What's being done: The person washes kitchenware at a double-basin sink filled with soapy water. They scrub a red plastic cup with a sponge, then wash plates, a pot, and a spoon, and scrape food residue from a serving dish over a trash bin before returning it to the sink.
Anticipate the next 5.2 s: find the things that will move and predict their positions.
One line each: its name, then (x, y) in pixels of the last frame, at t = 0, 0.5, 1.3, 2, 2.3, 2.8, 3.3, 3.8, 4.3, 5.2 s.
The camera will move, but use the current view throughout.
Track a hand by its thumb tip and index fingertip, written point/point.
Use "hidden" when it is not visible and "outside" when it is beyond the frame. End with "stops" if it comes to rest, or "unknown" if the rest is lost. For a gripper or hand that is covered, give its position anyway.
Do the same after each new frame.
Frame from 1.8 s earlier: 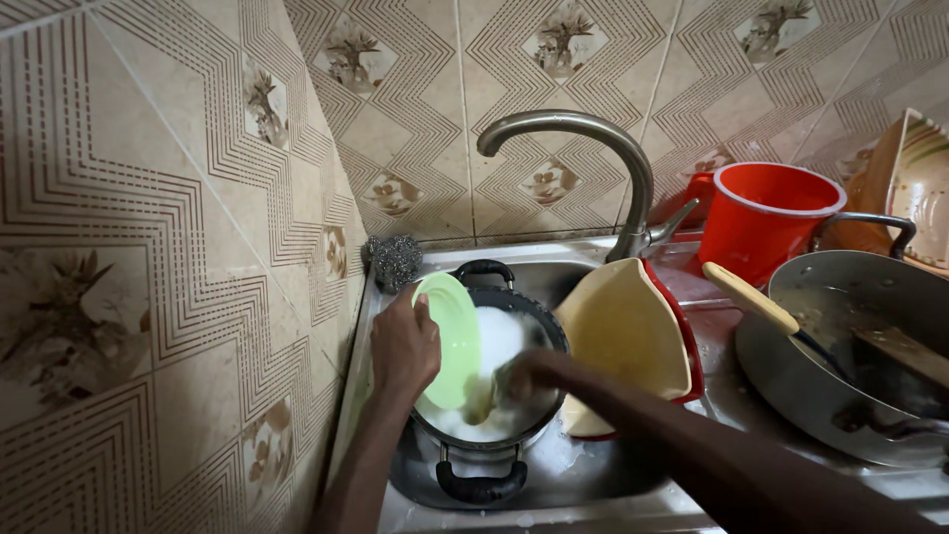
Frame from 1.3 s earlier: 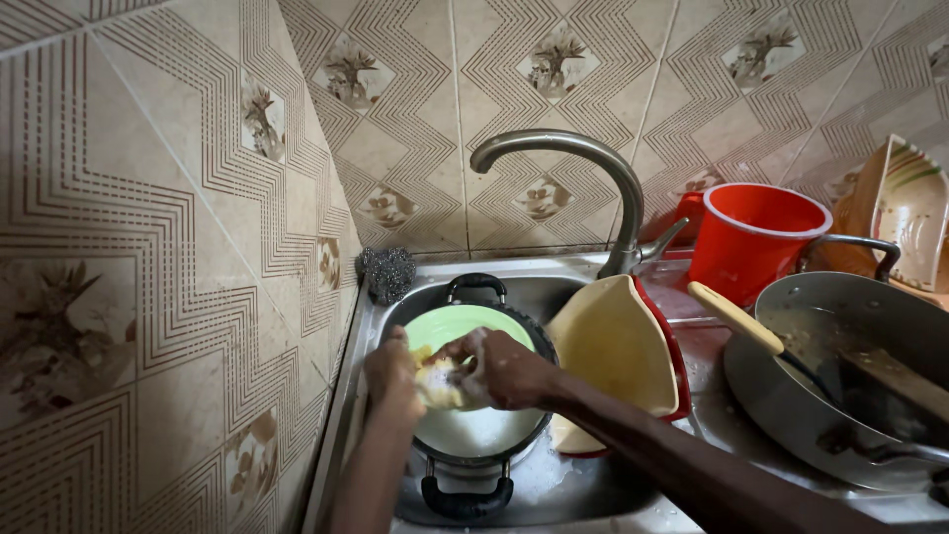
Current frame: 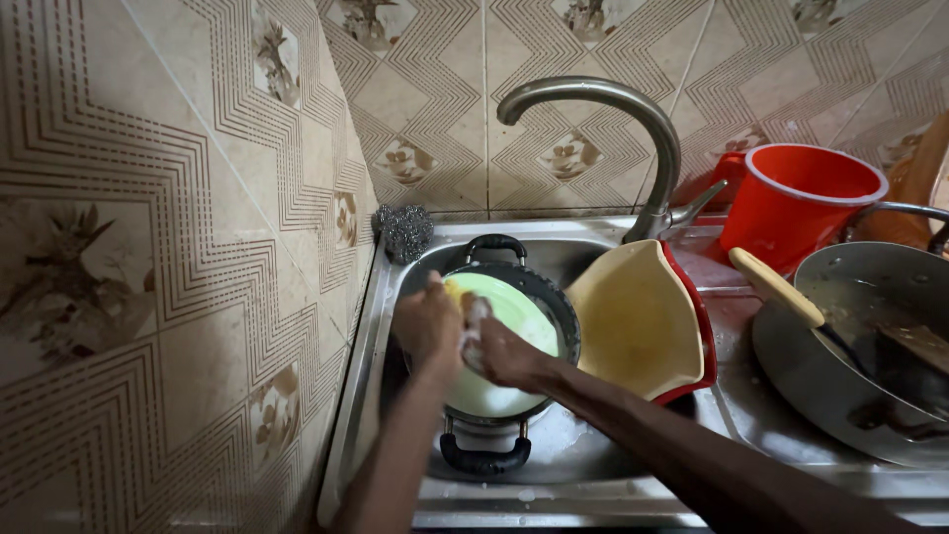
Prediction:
light green plastic plate: (501, 319) (504, 322) (512, 321) (505, 374) (455, 352) (443, 324) (491, 309) (501, 339) (526, 308) (505, 291)
yellow sponge: (457, 304) (455, 341) (451, 321) (488, 312) (498, 318) (506, 379) (467, 329) (501, 295) (495, 326) (533, 372)
left hand: (431, 274)/(446, 306) (434, 284)/(431, 314) (436, 284)/(452, 315) (469, 308)/(461, 323) (426, 295)/(418, 291) (420, 275)/(417, 260) (429, 278)/(432, 285) (466, 272)/(463, 281) (471, 263)/(480, 298) (440, 253)/(466, 266)
right hand: (462, 339)/(456, 321) (463, 357)/(452, 334) (461, 346)/(457, 335) (499, 328)/(503, 310) (507, 354)/(511, 348) (504, 381)/(506, 386) (456, 347)/(459, 332) (501, 312)/(492, 299) (479, 340)/(480, 308) (493, 339)/(481, 350)

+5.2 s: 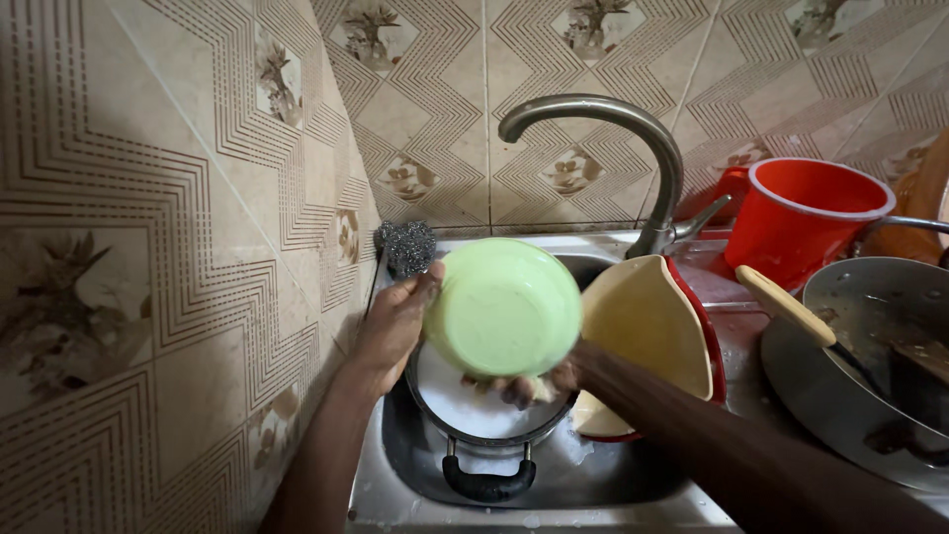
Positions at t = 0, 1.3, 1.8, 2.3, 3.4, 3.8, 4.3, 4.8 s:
light green plastic plate: (503, 307) (476, 313) (482, 321) (781, 206) outside stops
yellow sponge: (531, 389) (528, 346) (491, 420) stops
large grey metal pot with utensils in it: (872, 365) (872, 365) (872, 365) (872, 365) (872, 365) (893, 421) (832, 398) (859, 402)
left hand: (437, 269)/(464, 281) (424, 245)/(436, 305) (418, 270)/(409, 303) (625, 201)/(624, 224) outside (948, 284)/(945, 284) (870, 266)/(876, 266) (900, 294)/(914, 289)
right hand: (490, 355)/(479, 365) (519, 323)/(517, 323) (547, 277)/(526, 287) outside/(938, 154) outside outside outside outside

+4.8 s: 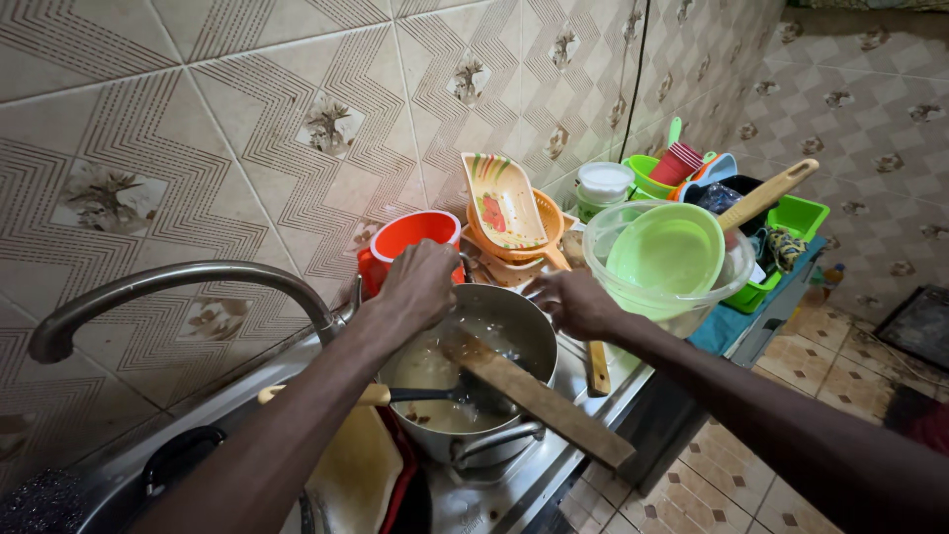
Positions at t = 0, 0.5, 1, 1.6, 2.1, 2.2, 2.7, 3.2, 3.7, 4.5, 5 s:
yellow sponge: outside outside outside outside outside outside outside outside outside (239, 467) (243, 475)
small metal spoon: hidden hidden hidden hidden hidden hidden (432, 242) (77, 424) outside (243, 531) outside
left hand: (438, 285)/(446, 275) (424, 286)/(436, 268) (428, 294)/(432, 288) (446, 297)/(440, 284) (471, 272)/(463, 269) (481, 258)/(471, 266) (419, 242)/(427, 243) (71, 434)/(91, 407) outside outside/(244, 510) outside/(258, 529)
right hand: (556, 310)/(524, 294) (497, 314)/(503, 307) (487, 313)/(492, 307) (501, 274)/(508, 275) (522, 261)/(529, 274) (528, 251)/(529, 258) (450, 301)/(427, 285) outside outside (220, 480)/(243, 449) (216, 502)/(243, 475)

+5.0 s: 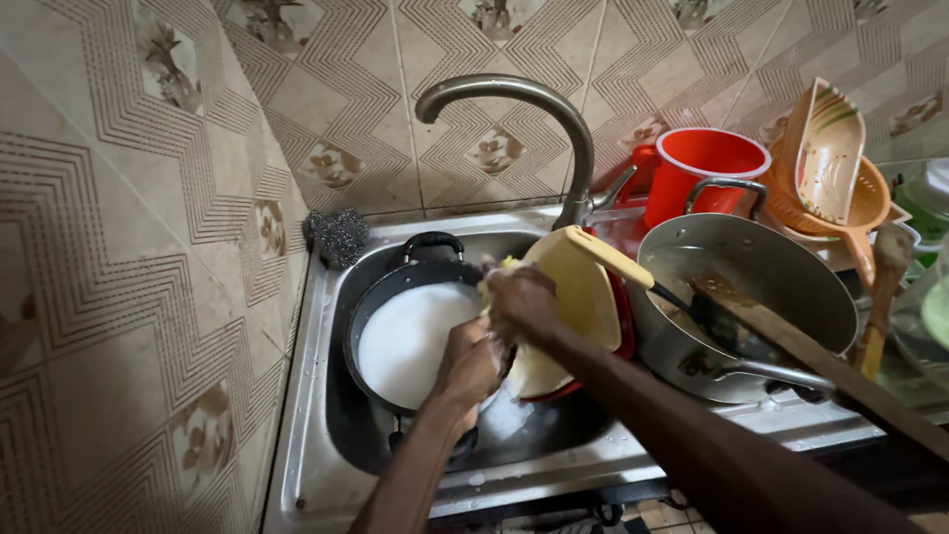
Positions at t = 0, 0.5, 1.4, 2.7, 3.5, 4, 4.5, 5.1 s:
yellow sponge: (498, 285) (464, 357) (432, 301) hidden (426, 301) (429, 302) (446, 279) (444, 320)
small metal spoon: (470, 316) (441, 311) (415, 319) (400, 316) (422, 329) (431, 324) (439, 319) (404, 304)
left hand: (502, 328)/(515, 324) (437, 328)/(446, 328) (415, 336)/(408, 312) (392, 319)/(400, 302) (423, 327)/(432, 299) (422, 335)/(434, 318) (436, 329)/(446, 311) (418, 328)/(412, 300)
right hand: (479, 290)/(495, 285) (443, 355)/(451, 353) (427, 321)/(431, 300) (465, 374)/(473, 365) (447, 302)/(449, 286) (446, 301)/(445, 286) (448, 289)/(456, 265) (438, 342)/(444, 329)

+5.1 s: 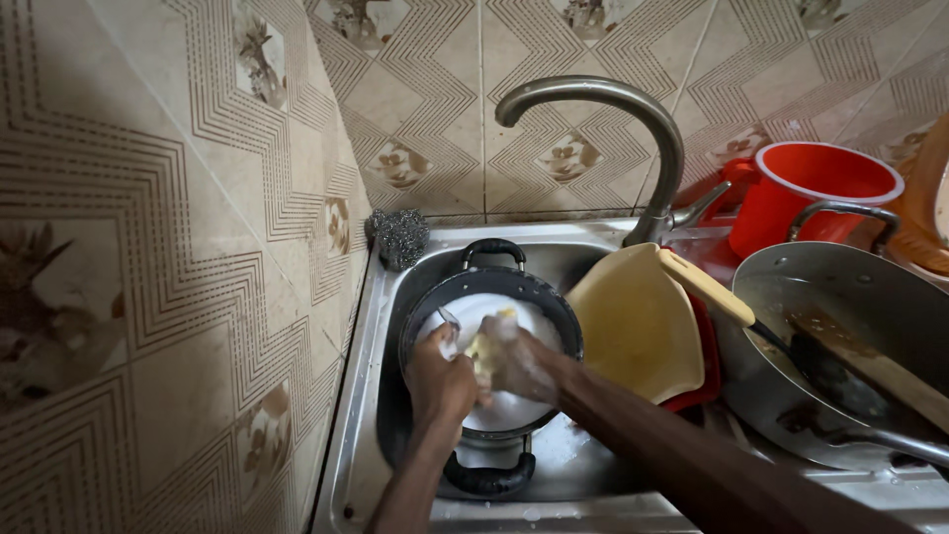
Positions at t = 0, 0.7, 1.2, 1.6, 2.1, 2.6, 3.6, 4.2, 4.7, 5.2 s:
yellow sponge: (486, 346) (494, 323) (480, 332) (501, 315) (494, 320) (501, 368) (477, 315) (498, 295) (488, 304) (480, 312)
small metal spoon: (448, 332) (465, 348) (478, 360) (463, 340) (444, 315) (426, 291) (471, 338) (469, 327) (453, 341) (470, 344)
left hand: (463, 362)/(456, 327) (486, 382)/(487, 346) (473, 355)/(480, 341) (464, 315)/(436, 286) (466, 302)/(460, 310) (430, 269)/(438, 264) (457, 341)/(462, 320) (458, 345)/(466, 320) (454, 350)/(456, 322) (477, 360)/(488, 355)
right hand: (479, 372)/(484, 356) (463, 286)/(467, 310) (468, 302)/(453, 319) (485, 287)/(474, 286) (477, 305)/(463, 320) (484, 385)/(480, 382) (492, 315)/(486, 302) (508, 326)/(516, 273) (502, 420)/(502, 399) (457, 332)/(462, 331)

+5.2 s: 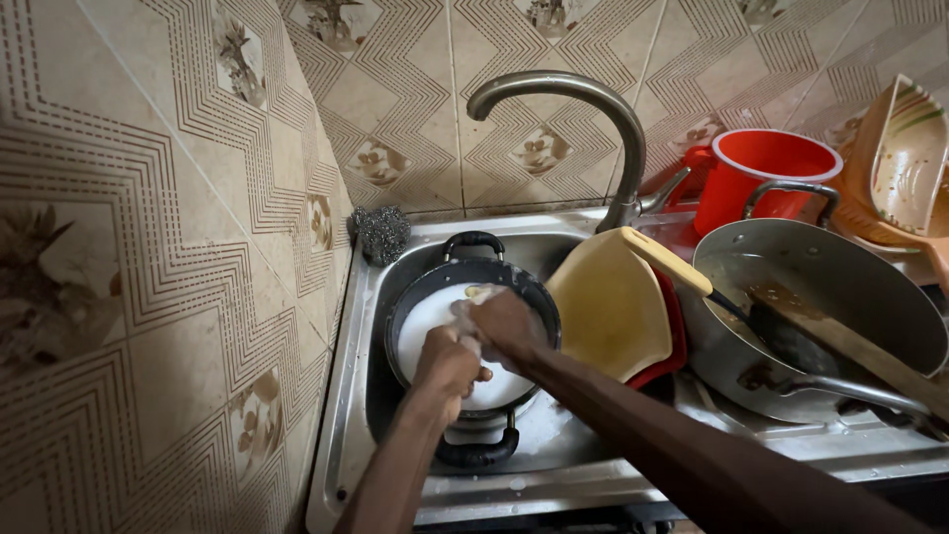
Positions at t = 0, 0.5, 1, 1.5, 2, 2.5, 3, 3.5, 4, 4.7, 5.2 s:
yellow sponge: (474, 297) (490, 308) (492, 284) (478, 342) (488, 338) (477, 346) (469, 315) (463, 352) (476, 373) hidden hidden
small metal spoon: (466, 326) (487, 347) (482, 344) (453, 332) (477, 309) (486, 302) (464, 299) (437, 296) (466, 317) (913, 176) outside
left hand: (473, 341)/(483, 337) (490, 374)/(489, 357) (488, 355)/(494, 332) (447, 338)/(453, 339) (464, 339)/(437, 337) (440, 320)/(425, 328) (450, 282)/(425, 287) (429, 256)/(441, 256) (402, 256)/(402, 257) (718, 172)/(714, 189) outside
right hand: (454, 316)/(458, 316) (492, 286)/(480, 292) (486, 274)/(487, 292) (476, 297)/(432, 328) (493, 281)/(455, 287) (469, 291)/(467, 293) (431, 357)/(434, 345) (443, 381)/(466, 371) (514, 322)/(515, 350) outside outside

